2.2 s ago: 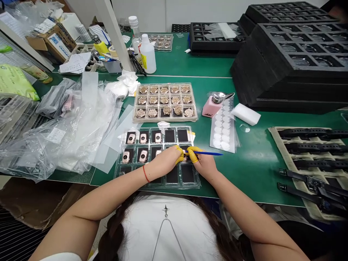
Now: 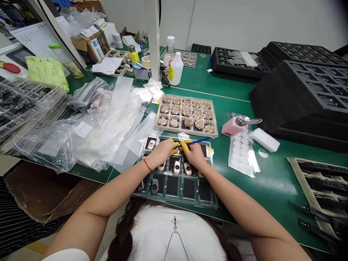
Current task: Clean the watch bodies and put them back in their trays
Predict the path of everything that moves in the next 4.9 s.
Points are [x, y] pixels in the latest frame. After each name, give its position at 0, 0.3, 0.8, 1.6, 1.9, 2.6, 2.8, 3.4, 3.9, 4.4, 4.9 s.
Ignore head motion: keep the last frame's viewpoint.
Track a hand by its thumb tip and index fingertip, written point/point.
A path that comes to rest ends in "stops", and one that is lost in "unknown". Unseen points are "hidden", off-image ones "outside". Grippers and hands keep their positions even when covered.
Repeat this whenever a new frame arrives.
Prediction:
blue pen-like tool: [196, 141] [201, 141] [197, 145] [181, 139] [180, 140] [184, 137] [182, 140] [180, 142] [168, 134] [167, 138] [171, 135]
left hand: [176, 150]/[177, 148] [177, 150]/[178, 149] [177, 149]/[176, 150] [163, 147]/[163, 148] [163, 149]/[163, 148] [161, 149]/[160, 152] [162, 151]/[160, 154] [157, 144]/[157, 147] [147, 143]/[150, 144] [151, 146]/[152, 146] [150, 147]/[152, 146]
right hand: [180, 145]/[180, 150] [185, 141]/[183, 149] [182, 144]/[177, 144] [167, 141]/[164, 146] [167, 142]/[164, 146] [169, 138]/[166, 144] [168, 140]/[165, 145] [167, 141]/[163, 141] [154, 138]/[154, 144] [155, 142]/[154, 145] [160, 147]/[163, 151]

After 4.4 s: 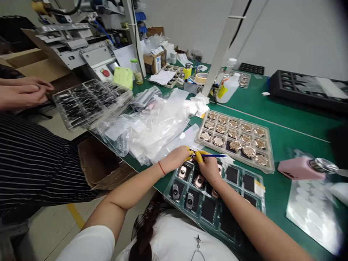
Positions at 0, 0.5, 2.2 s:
right hand: [198, 156]/[194, 157] [200, 161]/[203, 167] [200, 156]/[200, 163]

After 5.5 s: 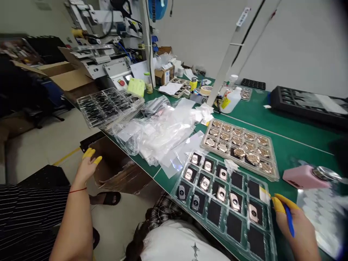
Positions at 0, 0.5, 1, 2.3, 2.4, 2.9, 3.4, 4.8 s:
blue pen-like tool: [288, 217] [283, 218] [278, 219] [299, 223] [276, 221] [233, 176] hidden hidden
clear tray of rectangular watch bodies: [221, 197] [221, 197] [221, 197] [233, 152] [234, 145] [238, 138] [225, 155] [224, 155]
small white cleaning cloth: [231, 166] [231, 166] [231, 166] hidden hidden [191, 156] [341, 173] [241, 163]
left hand: [102, 156]/[105, 161] [87, 154]/[91, 152] unknown

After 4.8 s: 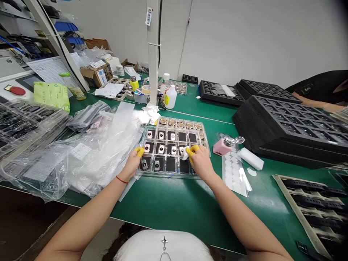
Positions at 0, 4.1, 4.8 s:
clear tray of rectangular watch bodies: [172, 151] hidden [188, 169]
small white cleaning cloth: [185, 154] [223, 178] [226, 182]
right hand: [192, 155]/[187, 151] [223, 185]/[219, 181] [232, 186]/[227, 179]

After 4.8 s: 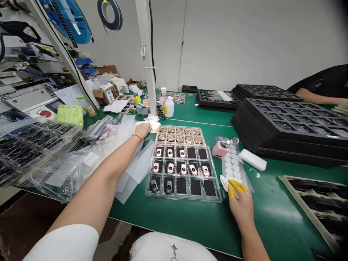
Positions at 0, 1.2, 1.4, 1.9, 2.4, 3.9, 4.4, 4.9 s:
small white cleaning cloth: [225, 183] [229, 188] stops
black tweezers: hidden [210, 181] [209, 182] [211, 181] [215, 174] [198, 182] [198, 208] [193, 216]
dark gray watch body: [169, 187] [169, 187] [169, 187] [169, 187] [169, 187] [180, 203] [181, 198] [180, 198]
left hand: [155, 125]/[153, 122] [155, 187]/[154, 186] [157, 185]/[160, 186] [161, 190]/[164, 177] [155, 189]/[162, 179] [178, 205]/[183, 191] [179, 192]/[187, 191] [179, 190]/[185, 189]
right hand: [231, 187]/[227, 181] [197, 175]/[197, 169] [198, 175]/[197, 170] [197, 173]/[198, 168] [204, 169]/[198, 171] [191, 188]/[183, 186] [186, 201]/[184, 194] [186, 202]/[183, 195]

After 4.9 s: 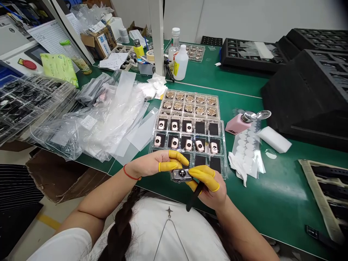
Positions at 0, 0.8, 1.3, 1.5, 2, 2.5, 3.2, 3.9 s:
black tweezers: [195, 196] [204, 163] [202, 157] [203, 155] [181, 140] [155, 131] [146, 105] [170, 123]
dark gray watch body: [182, 174] [170, 159] [170, 162] stops
clear plastic bag with dark film pieces: hidden hidden [115, 123] [115, 123] [115, 123] [115, 123] [122, 121] [116, 123]
left hand: [182, 166]/[189, 166] [171, 160]/[171, 155] [149, 159]/[149, 153] [155, 165]/[153, 158] [158, 160]/[156, 159] [101, 150]/[104, 147] [107, 124]/[101, 114] [84, 135]/[81, 136]
right hand: [188, 178]/[186, 173] [199, 159]/[196, 151] [200, 156]/[197, 149] [197, 155]/[194, 149] [173, 140]/[172, 136] [150, 135]/[150, 132] [141, 111]/[145, 109] [166, 111]/[157, 116]

